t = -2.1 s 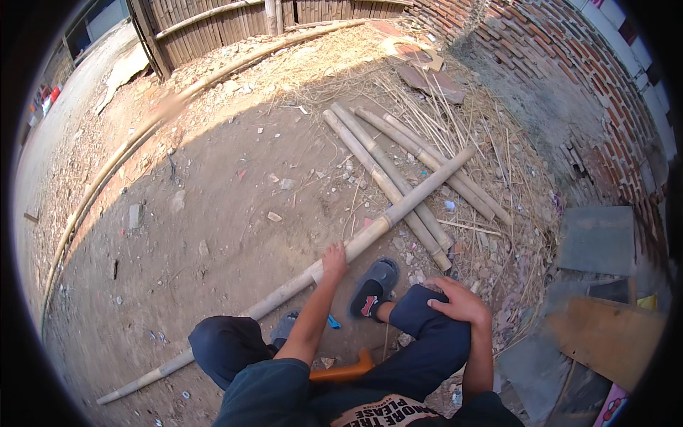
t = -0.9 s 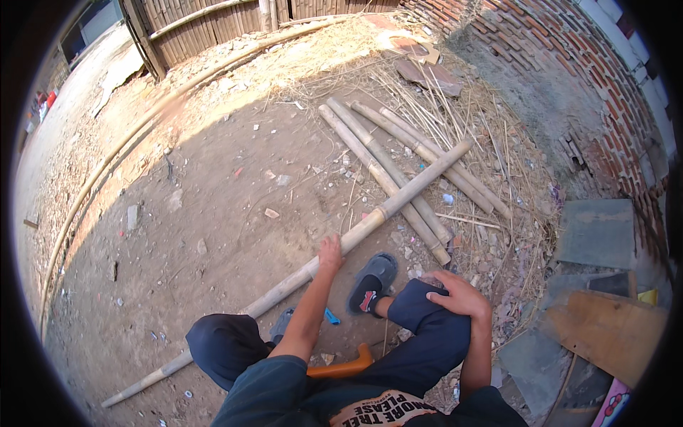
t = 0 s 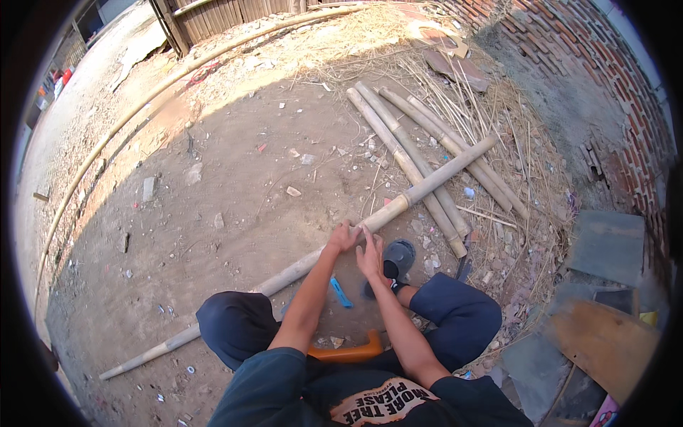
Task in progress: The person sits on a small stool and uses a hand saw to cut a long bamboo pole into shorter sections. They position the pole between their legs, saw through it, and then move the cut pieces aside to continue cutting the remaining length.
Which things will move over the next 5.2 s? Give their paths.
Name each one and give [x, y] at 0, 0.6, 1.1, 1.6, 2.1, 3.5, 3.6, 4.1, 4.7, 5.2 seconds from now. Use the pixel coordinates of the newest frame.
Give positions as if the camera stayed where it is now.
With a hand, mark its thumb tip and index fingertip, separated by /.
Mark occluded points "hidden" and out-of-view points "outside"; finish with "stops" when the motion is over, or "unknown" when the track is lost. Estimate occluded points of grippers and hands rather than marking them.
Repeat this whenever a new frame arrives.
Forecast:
long pale bamboo pole: [323, 254] [312, 259] [323, 257] [336, 237] [320, 240] [302, 247] [311, 244] stops
short split bamboo piece: [431, 183] [419, 184] [434, 181] [446, 169] [420, 169] [500, 203] [511, 218] [523, 245] stops
left hand: [353, 231]/[344, 223] [309, 279]/[297, 255] [314, 266]/[310, 254] [328, 246]/[326, 232] [314, 252]/[310, 237] [299, 264]/[291, 248] [307, 261]/[299, 245] [325, 251]/[306, 243] [329, 244]/[309, 242] [331, 246]/[312, 243]
right hand: [352, 248]/[361, 228] [347, 243]/[352, 229] [359, 225]/[389, 212] [382, 203]/[413, 189] [362, 207]/[392, 193] [492, 258]/[500, 253] [497, 283]/[514, 279] [422, 340]/[429, 343] [426, 348]/[431, 352] [427, 338]/[431, 341]

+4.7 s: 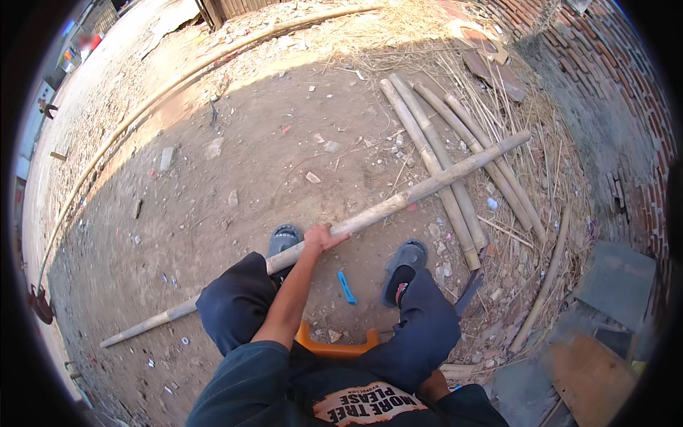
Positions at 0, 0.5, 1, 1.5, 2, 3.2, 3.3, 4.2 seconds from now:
hand saw with teal handle: hidden hidden hidden [483, 200] [385, 272] [377, 271] [375, 271] [372, 263]
left hand: [350, 237]/[330, 230] [352, 238]/[333, 232] [350, 233]/[332, 227] [353, 239]/[333, 234] [349, 239]/[328, 227] [348, 242]/[335, 228] [344, 246]/[334, 231] [337, 243]/[333, 236]
right hand: [425, 358]/[429, 362] [429, 348]/[432, 352] [445, 343]/[446, 346] [509, 284]/[505, 288] [398, 318]/[401, 323] [395, 314]/[399, 321] [392, 313]/[397, 320] [387, 311]/[392, 316]

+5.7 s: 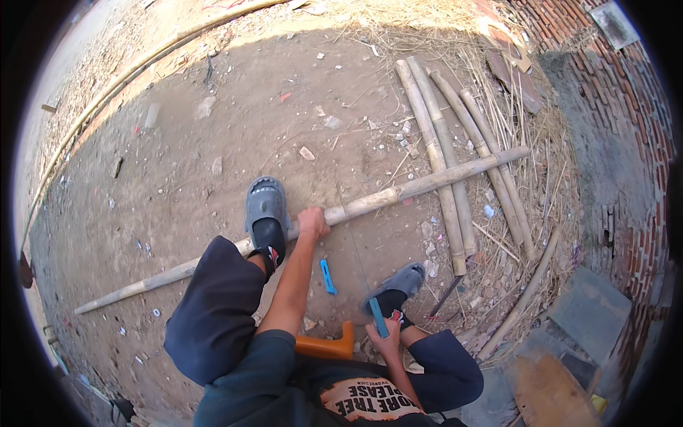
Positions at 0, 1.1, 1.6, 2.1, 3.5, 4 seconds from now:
hand saw with teal handle: [363, 272] [358, 249] [355, 229] [355, 225] stops
right hand: [369, 323]/[377, 331] [364, 302]/[372, 309] [363, 288]/[372, 296] [363, 284]/[372, 293] [361, 281]/[369, 288] [360, 275]/[369, 283]

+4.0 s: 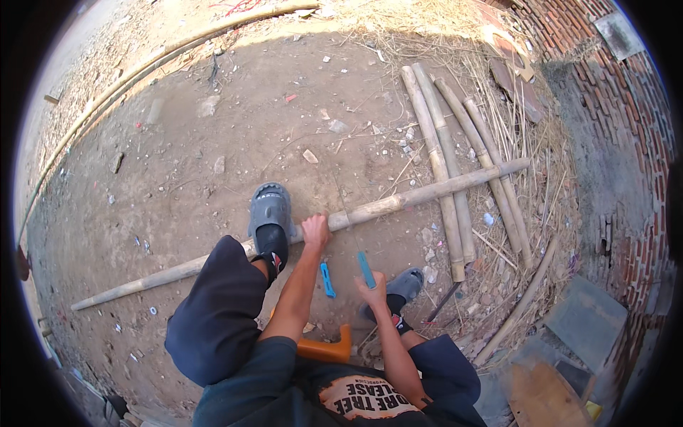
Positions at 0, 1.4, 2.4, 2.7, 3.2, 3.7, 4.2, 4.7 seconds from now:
hand saw with teal handle: [351, 226] [352, 242] [352, 235] [362, 284] [357, 248] [352, 228] [355, 232] [370, 282]
right hand: [357, 279]/[365, 287] [362, 300]/[370, 307] [353, 288]/[361, 295] [370, 337]/[378, 346] [365, 304]/[373, 311] [361, 287]/[368, 295] [363, 289]/[374, 296] [385, 346]/[393, 353]

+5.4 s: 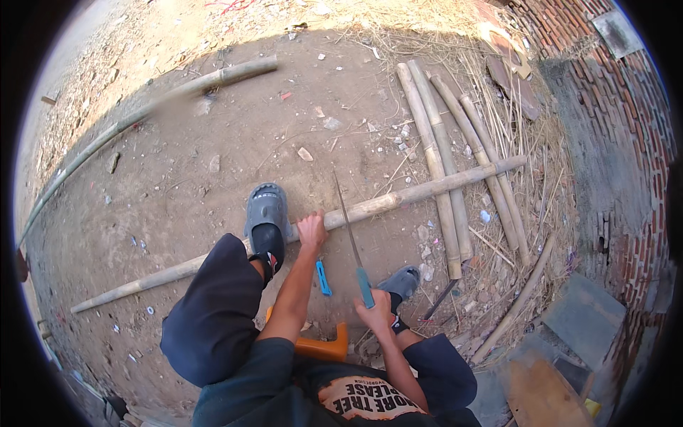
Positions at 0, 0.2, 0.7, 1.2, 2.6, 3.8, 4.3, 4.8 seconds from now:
long pale bamboo pole: [319, 223] [319, 223] [317, 224] [314, 224] [316, 222] [300, 242] stops
hand saw with teal handle: [352, 240] [367, 268] [366, 273] [362, 276] [377, 278] [506, 336] [492, 313] [475, 268]
left hand: [319, 228]/[319, 218] [319, 231]/[319, 220] [318, 231]/[317, 220] [317, 229]/[317, 219] [318, 231]/[316, 216] [361, 245]/[350, 240] [451, 301]/[429, 295] [451, 262]/[443, 255]
right hand: [362, 302]/[372, 309] [378, 329]/[387, 336] [376, 332]/[386, 339] [372, 329]/[380, 337] [394, 345]/[401, 352] [485, 360]/[476, 363] [482, 339]/[475, 334] [463, 280]/[461, 287]

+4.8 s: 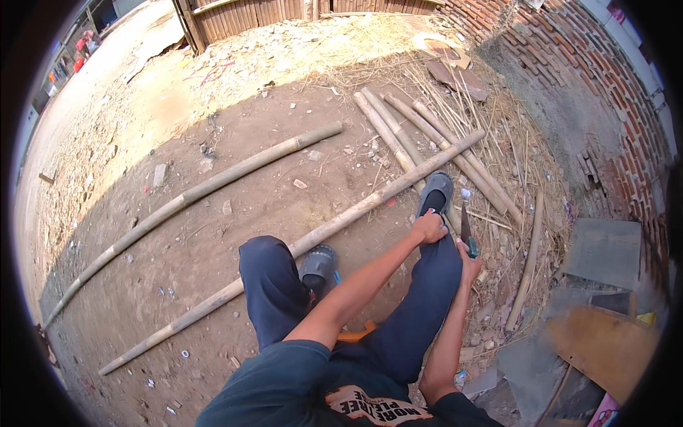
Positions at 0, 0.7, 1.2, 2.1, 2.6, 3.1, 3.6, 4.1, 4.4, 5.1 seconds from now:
hand saw with teal handle: [466, 228] [483, 216] [495, 223] [519, 214] [506, 216] [530, 234] [519, 217] [369, 248] [367, 256] [362, 251]
left hand: [444, 230]/[437, 229] [440, 232]/[433, 235] [399, 219]/[380, 217] [284, 191]/[281, 190] [282, 209]/[271, 217] [246, 216]/[241, 218] [282, 241]/[255, 240] [323, 248]/[311, 227] [321, 250]/[312, 230] [323, 246]/[319, 231]
right hand: [459, 241]/[462, 250] [464, 236]/[470, 229] [483, 247]/[486, 249] [509, 251]/[510, 253] [501, 253]/[502, 254] [517, 272]/[516, 270] [510, 267]/[503, 270] [389, 288]/[396, 300] [388, 297]/[394, 305] [377, 290]/[386, 296]

